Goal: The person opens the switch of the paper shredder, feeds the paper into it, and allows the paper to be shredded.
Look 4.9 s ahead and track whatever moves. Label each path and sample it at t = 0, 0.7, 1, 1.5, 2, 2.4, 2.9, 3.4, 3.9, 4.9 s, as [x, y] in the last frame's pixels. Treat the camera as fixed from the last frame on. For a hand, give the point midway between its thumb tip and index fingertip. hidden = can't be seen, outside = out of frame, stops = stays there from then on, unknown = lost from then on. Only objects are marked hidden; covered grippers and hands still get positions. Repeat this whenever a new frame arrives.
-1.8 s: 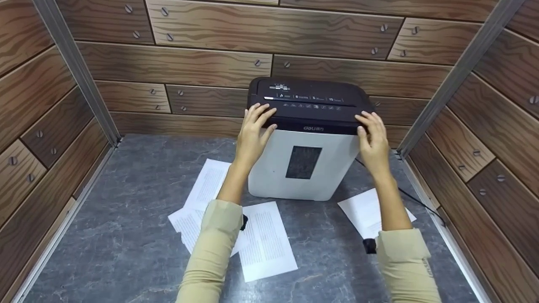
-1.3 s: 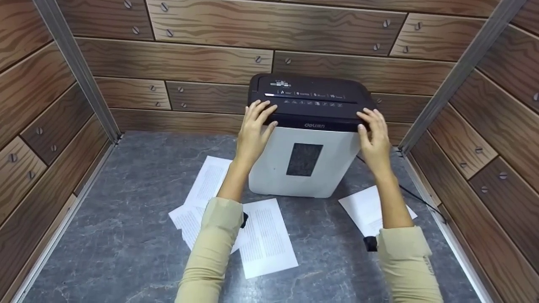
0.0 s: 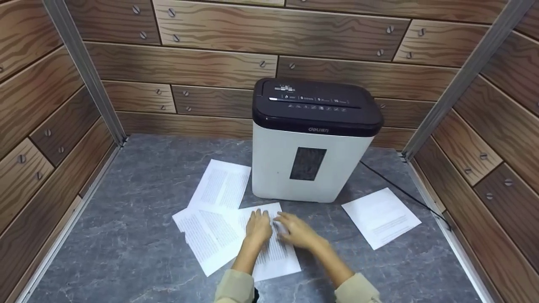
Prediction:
white sheet with dense printed text: [271, 242] [289, 246] [290, 246] [290, 246] [288, 235] [297, 233] [301, 207] [304, 196] [314, 173] [341, 115]
left hand: [275, 218] [279, 221] [279, 220] [282, 221] [289, 212] [282, 199] [283, 192] [286, 183] [293, 159] [307, 115]
right hand: [286, 227] [303, 238] [305, 238] [305, 235] [319, 212] [326, 207] [336, 197] [343, 190] [360, 165] [381, 119]

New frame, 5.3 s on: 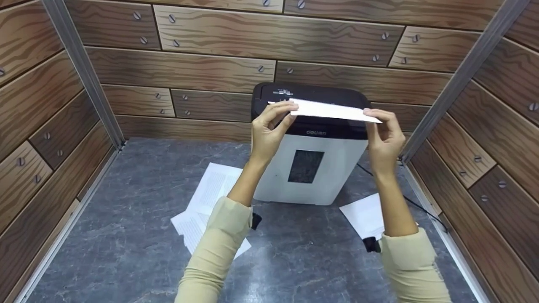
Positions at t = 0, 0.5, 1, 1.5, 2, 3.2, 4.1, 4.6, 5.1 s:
white sheet with dense printed text: [332, 110] [320, 110] [321, 111] [316, 107] [316, 107] [316, 107] hidden hidden hidden
left hand: [302, 118] [298, 116] [297, 117] [284, 127] stops
right hand: [372, 120] [359, 123] [363, 122] [363, 132] [363, 133] [358, 137] stops

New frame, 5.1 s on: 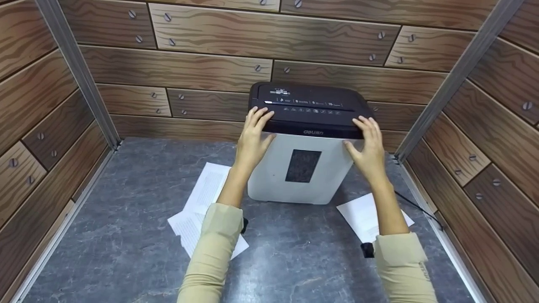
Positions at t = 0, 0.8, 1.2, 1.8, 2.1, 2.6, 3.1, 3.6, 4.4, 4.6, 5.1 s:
white sheet with a short printed paragraph: [366, 217] [366, 217] [366, 217] [366, 217] [364, 218] [321, 237] [316, 237] [308, 238] [306, 224] [305, 221] [303, 204]
left hand: [282, 129] [282, 129] [280, 130] [283, 189] [291, 216] [296, 234] [290, 226] [290, 221] [292, 207] [301, 203] [290, 194]
right hand: [354, 136] [354, 137] [356, 139] [356, 208] [342, 231] [299, 243] [296, 242] [341, 221] [338, 201] [331, 197] [346, 189]

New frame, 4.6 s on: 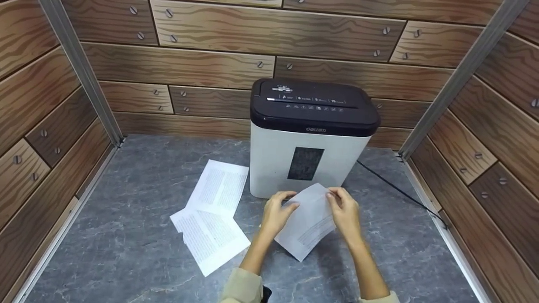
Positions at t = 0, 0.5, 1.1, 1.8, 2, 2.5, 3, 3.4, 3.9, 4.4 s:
white sheet with a short printed paragraph: [307, 221] [305, 203] [307, 201] [308, 193] [309, 194] [315, 178] [347, 129] [342, 105] [333, 107] [323, 110]
left hand: [303, 201] [293, 192] [287, 187] [285, 184] [286, 181] [293, 160] [302, 124] [302, 105] [296, 108] [294, 109]
right hand: [333, 195] [349, 187] [342, 194] [345, 189] [347, 187] [358, 168] [379, 126] [380, 105] [364, 110] [357, 116]

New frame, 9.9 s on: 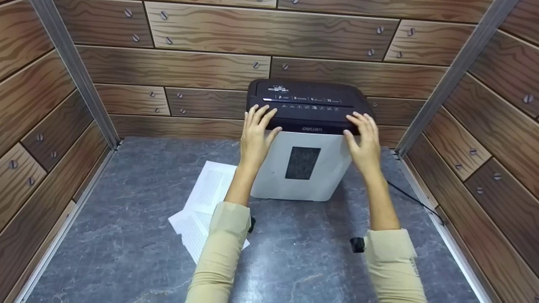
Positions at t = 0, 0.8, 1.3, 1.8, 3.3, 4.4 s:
white printed sheet with a torn edge: [196, 232] [196, 232] [196, 232] [206, 239] [275, 244] [286, 227]
right hand: [352, 129] [352, 130] [298, 178] [251, 252] [303, 239] [302, 202]

